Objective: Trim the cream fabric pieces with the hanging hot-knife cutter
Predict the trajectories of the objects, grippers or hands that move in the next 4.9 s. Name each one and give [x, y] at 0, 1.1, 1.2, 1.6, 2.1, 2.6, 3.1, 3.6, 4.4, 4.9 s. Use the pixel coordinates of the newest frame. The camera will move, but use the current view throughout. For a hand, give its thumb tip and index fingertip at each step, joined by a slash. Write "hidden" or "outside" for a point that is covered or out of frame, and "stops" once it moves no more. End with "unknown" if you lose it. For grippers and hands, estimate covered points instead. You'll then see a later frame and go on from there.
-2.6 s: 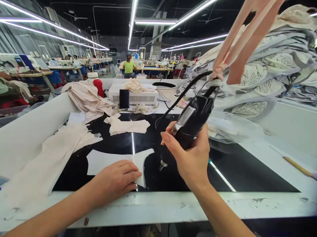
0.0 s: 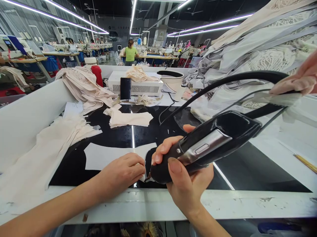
black hot-knife cutter: [206, 144] [205, 143] [206, 143] [210, 142] [202, 141] [197, 141] [203, 145] [206, 127] [209, 128] [202, 127]
cream fabric piece: [119, 158] [118, 158] [118, 158] [117, 158] [118, 158] [117, 158] [116, 162] [114, 168] stops
left hand: [144, 173]/[146, 177] [137, 179]/[145, 179] [136, 179]/[145, 179] [134, 178]/[144, 178] [136, 179]/[145, 179] [136, 179]/[145, 179] [126, 180]/[138, 187] [137, 165]/[149, 170] [136, 169]/[153, 172] [143, 163]/[152, 164]
right hand: [170, 154]/[186, 129] [169, 154]/[185, 129] [169, 153]/[186, 129] [171, 150]/[189, 126] [168, 151]/[185, 128] [165, 147]/[183, 126] [169, 150]/[186, 127] [179, 127]/[194, 127] [178, 129]/[195, 128] [175, 128]/[189, 126]

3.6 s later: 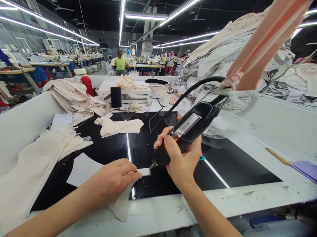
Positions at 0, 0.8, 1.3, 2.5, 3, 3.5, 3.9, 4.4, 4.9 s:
black hot-knife cutter: [185, 132] [188, 132] [183, 131] [181, 131] [183, 134] [184, 134] [184, 131] [171, 133] [171, 133]
left hand: [129, 174]/[141, 178] [129, 178]/[146, 179] [135, 171]/[144, 171] [132, 170]/[145, 171] [131, 171]/[144, 170] [118, 174]/[135, 175] [120, 176]/[134, 176] [122, 176]/[136, 177] [122, 175]/[135, 177]
right hand: [163, 133]/[176, 132] [162, 135]/[177, 132] [160, 134]/[172, 131] [159, 135]/[172, 131] [160, 138]/[172, 133] [160, 138]/[173, 135] [160, 134]/[173, 131] [149, 137]/[161, 132] [151, 137]/[163, 132]

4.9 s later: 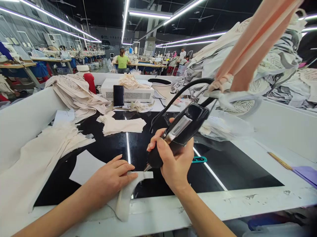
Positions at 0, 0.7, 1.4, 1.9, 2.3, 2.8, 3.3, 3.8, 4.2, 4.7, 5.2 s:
black hot-knife cutter: [178, 134] [189, 135] [191, 138] [191, 139] [191, 142] [191, 146] [191, 147] [174, 131] [169, 128] [161, 127] [161, 127]
cream fabric piece: [108, 178] [108, 177] [108, 178] [110, 177] [111, 169] [111, 168] [111, 167] [110, 165] [110, 164] stops
left hand: [124, 174]/[137, 176] [122, 172]/[137, 175] [121, 173]/[137, 175] [121, 180]/[132, 179] [119, 174]/[135, 168] [118, 173]/[132, 173] [137, 197]/[139, 174] [139, 200]/[139, 175] [140, 201]/[140, 176] [141, 200]/[140, 176] [138, 192]/[135, 171]
right hand: [157, 137]/[169, 133] [163, 138]/[176, 133] [166, 141]/[181, 133] [163, 142]/[179, 136] [161, 145]/[179, 137] [159, 149]/[181, 138] [158, 150]/[177, 138] [150, 135]/[163, 129] [147, 133]/[159, 128] [142, 130]/[154, 127] [140, 132]/[152, 127]

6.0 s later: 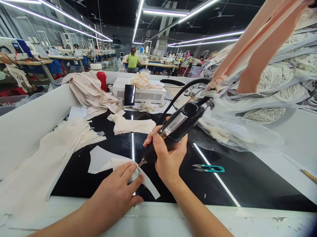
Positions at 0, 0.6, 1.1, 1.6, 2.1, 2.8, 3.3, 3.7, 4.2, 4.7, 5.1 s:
black hot-knife cutter: [174, 130] [204, 141] [207, 144] [214, 149] [218, 152] [213, 155] [217, 155] [217, 151] [201, 146] [192, 140] [196, 144]
cream fabric piece: [120, 166] [123, 170] [128, 173] [129, 173] [128, 184] [131, 184] [130, 182] [126, 181] [123, 180] stops
left hand: [144, 197]/[143, 175] [125, 189]/[143, 186] [152, 212]/[160, 210] [124, 170]/[134, 176] [126, 180]/[126, 181] [146, 194]/[151, 196] [140, 192]/[148, 190] [137, 191]/[149, 190] [135, 190]/[150, 189] [137, 191]/[151, 188] [135, 195]/[140, 185]
right hand: [152, 132]/[164, 130] [172, 143]/[188, 137] [176, 146]/[190, 142] [182, 150]/[194, 144] [186, 153]/[196, 145] [175, 159]/[197, 143] [179, 160]/[197, 145] [182, 155]/[194, 140] [171, 148]/[185, 135] [162, 143]/[176, 136] [165, 148]/[180, 134]

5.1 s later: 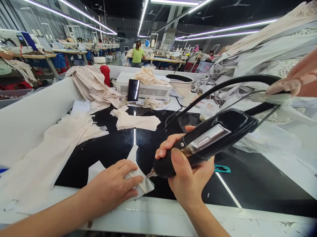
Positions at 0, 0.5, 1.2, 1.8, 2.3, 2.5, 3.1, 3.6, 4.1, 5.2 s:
black hot-knife cutter: [205, 142] [204, 136] [183, 130] [185, 133] [186, 133] [186, 132] [177, 125] [170, 121] [190, 116] [242, 123]
cream fabric piece: [124, 176] [122, 176] [120, 176] [121, 184] [121, 184] [120, 184] [119, 183] [119, 182] [124, 187] hidden
teal thread snips: [218, 169] [218, 169] [218, 169] [218, 169] [218, 169] [218, 169] [218, 169] [218, 169] [218, 169] [204, 172]
left hand: [137, 189]/[142, 180] [135, 188]/[142, 180] [137, 190]/[144, 178] [125, 160]/[139, 163] [115, 161]/[134, 166] [114, 162]/[134, 167] [116, 162]/[135, 166] [118, 162]/[136, 167] [129, 162]/[137, 160] unknown
right hand: [171, 144]/[187, 131] [170, 138]/[187, 125] [157, 134]/[173, 121] [155, 136]/[171, 131] [155, 137]/[172, 131] [156, 134]/[174, 125] [152, 128]/[168, 117] [148, 123]/[163, 115] [167, 121]/[179, 115] [201, 174]/[201, 167]

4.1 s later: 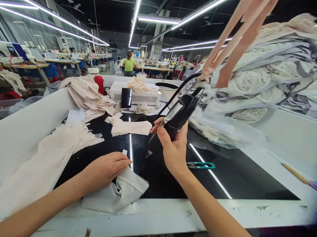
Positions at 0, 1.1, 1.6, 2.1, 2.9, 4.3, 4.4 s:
black hot-knife cutter: [173, 120] [212, 124] stops
cream fabric piece: [120, 188] hidden hidden [132, 202] [131, 207] [133, 203] [133, 203]
teal thread snips: [201, 165] [197, 171] [213, 181] [202, 204] [174, 207] [167, 210] [167, 210]
right hand: [155, 125]/[166, 120] [191, 173]/[191, 167] [206, 181]/[193, 175] [199, 204]/[175, 186] [178, 209]/[160, 195] [169, 207]/[151, 199] [168, 208]/[152, 201]

